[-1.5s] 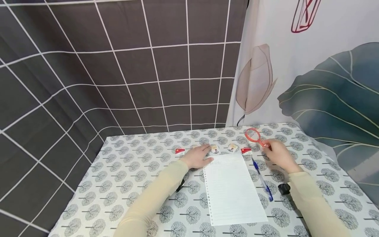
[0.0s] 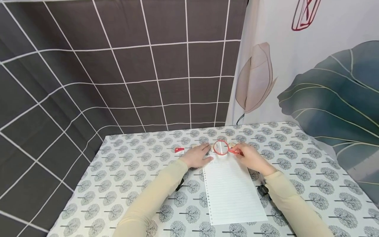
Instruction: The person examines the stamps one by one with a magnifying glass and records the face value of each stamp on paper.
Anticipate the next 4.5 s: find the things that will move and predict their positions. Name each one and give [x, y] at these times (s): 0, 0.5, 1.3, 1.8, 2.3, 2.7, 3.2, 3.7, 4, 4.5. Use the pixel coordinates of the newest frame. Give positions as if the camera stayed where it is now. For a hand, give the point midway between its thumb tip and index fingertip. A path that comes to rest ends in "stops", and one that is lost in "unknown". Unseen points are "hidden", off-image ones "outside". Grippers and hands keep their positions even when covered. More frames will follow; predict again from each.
red magnifying glass: [224, 149] [222, 152] [222, 153] [223, 151] [233, 143] [247, 137] [264, 136] [268, 138] [264, 140] [265, 140]
right hand: [237, 154] [234, 156] [234, 157] [236, 155] [246, 148] [260, 144] [275, 145] [280, 147] [275, 147] [275, 147]

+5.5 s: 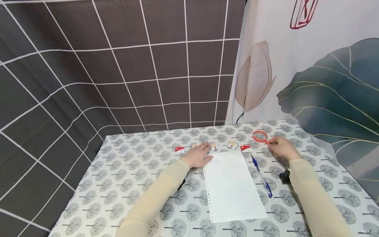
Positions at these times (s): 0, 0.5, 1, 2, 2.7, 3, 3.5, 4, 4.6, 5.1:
blue pen: [262, 175] [262, 175] [262, 175] [262, 177] [245, 172] [240, 168] [239, 166] [238, 154] [241, 143] [251, 138]
right hand: [273, 145] [269, 143] [260, 158] [258, 162] [256, 164] [256, 165] [256, 166] [256, 161] [250, 156] [249, 154]

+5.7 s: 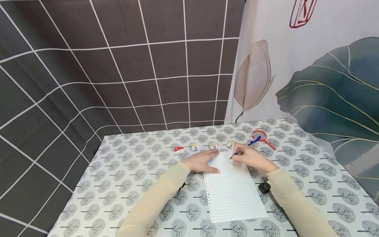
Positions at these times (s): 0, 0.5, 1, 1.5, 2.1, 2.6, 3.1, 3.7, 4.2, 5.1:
blue pen: [246, 146] [237, 148] [235, 148] [234, 148] [234, 147] [235, 146] stops
right hand: [237, 158] [229, 158] [227, 158] [227, 158] [227, 157] stops

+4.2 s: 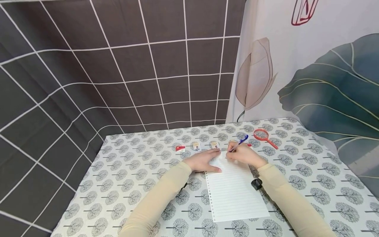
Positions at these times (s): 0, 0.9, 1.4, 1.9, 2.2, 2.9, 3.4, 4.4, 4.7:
blue pen: [238, 145] [239, 145] [239, 144] [241, 143] [245, 142] [261, 141] [274, 146] [280, 162] [278, 164]
right hand: [231, 155] [232, 155] [232, 155] [234, 154] [237, 153] [249, 146] [261, 145] [279, 149] [281, 153]

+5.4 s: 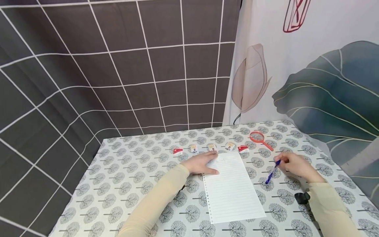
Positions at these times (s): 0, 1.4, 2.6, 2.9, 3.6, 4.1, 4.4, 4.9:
red magnifying glass: [260, 140] [260, 140] [260, 138] [260, 138] [258, 135] [247, 133] [240, 136] [234, 144]
blue pen: [273, 171] [265, 171] stops
left hand: [221, 164] [220, 157] [230, 151] [231, 151] unknown
right hand: [281, 164] [282, 145] [272, 148] [271, 148] [270, 143] [261, 142] [254, 145] [249, 153]

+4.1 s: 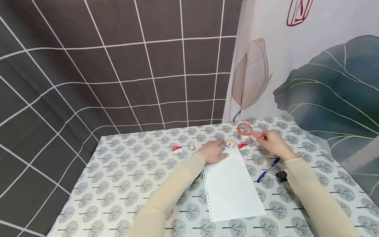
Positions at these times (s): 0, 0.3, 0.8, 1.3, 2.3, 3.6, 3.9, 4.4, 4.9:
red magnifying glass: [248, 131] [241, 135] [235, 142] [235, 146] [234, 150] [240, 146] [248, 141] [258, 137] [260, 139]
right hand: [261, 140] [255, 143] [249, 150] [248, 154] [248, 156] [254, 154] [261, 151] [270, 148] [272, 149]

